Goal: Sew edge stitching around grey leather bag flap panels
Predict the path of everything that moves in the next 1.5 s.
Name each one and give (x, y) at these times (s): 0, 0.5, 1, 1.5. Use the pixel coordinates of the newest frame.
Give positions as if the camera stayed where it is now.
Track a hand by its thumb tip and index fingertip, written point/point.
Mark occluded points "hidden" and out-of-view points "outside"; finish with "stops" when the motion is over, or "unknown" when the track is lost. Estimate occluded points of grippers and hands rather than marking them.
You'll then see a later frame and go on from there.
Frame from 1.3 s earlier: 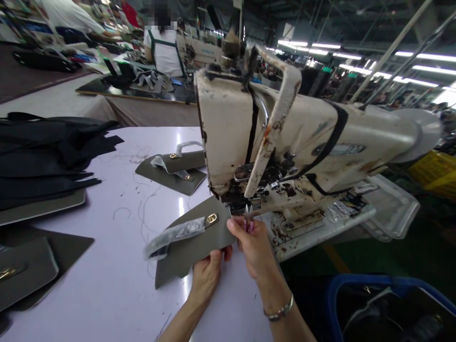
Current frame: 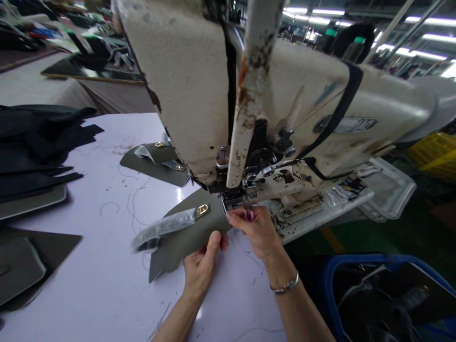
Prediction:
pink thread snips: (249, 212) (245, 206) (252, 219) (245, 229)
right hand: (226, 215)/(228, 223) (221, 213)/(224, 215) (236, 217)/(231, 232) (228, 222)/(229, 242)

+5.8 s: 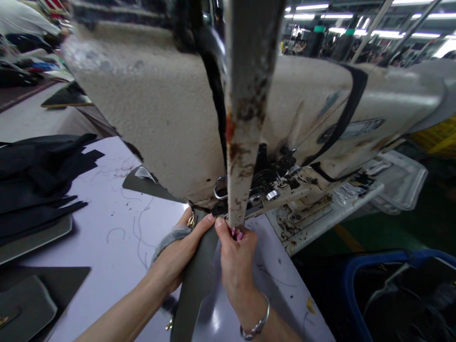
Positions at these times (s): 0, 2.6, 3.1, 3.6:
grey leather flap with wrapped handle: (196, 271) (236, 276) (234, 275) (234, 267)
pink thread snips: (236, 233) (261, 234) (267, 231) (268, 239)
right hand: (221, 219)/(221, 240) (241, 243)/(240, 248) (237, 246)/(242, 253) (242, 264)/(244, 257)

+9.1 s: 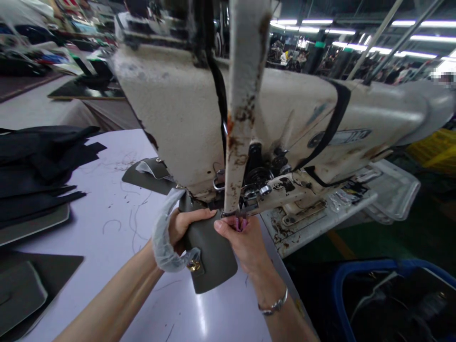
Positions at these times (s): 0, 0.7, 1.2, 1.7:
right hand: (215, 224)/(221, 230) (216, 218)/(221, 223) (220, 219)/(230, 234) (220, 219)/(223, 231)

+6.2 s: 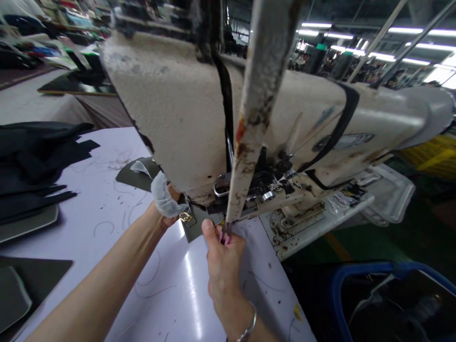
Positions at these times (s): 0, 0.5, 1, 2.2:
grey leather flap with wrapped handle: (185, 209) (182, 208) (175, 209) (167, 258)
pink thread snips: (225, 236) (224, 232) (226, 230) (241, 224)
right hand: (209, 222)/(211, 247) (211, 215)/(206, 239) (213, 215)/(208, 234) (220, 223)/(225, 233)

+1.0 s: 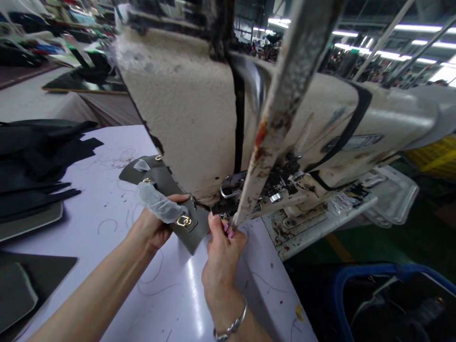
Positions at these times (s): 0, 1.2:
grey leather flap with wrapped handle: (178, 207) (170, 257)
pink thread snips: (229, 229) (243, 224)
left hand: (187, 196)/(189, 194) (208, 242)/(200, 212)
right hand: (216, 214)/(210, 233) (222, 222)/(228, 232)

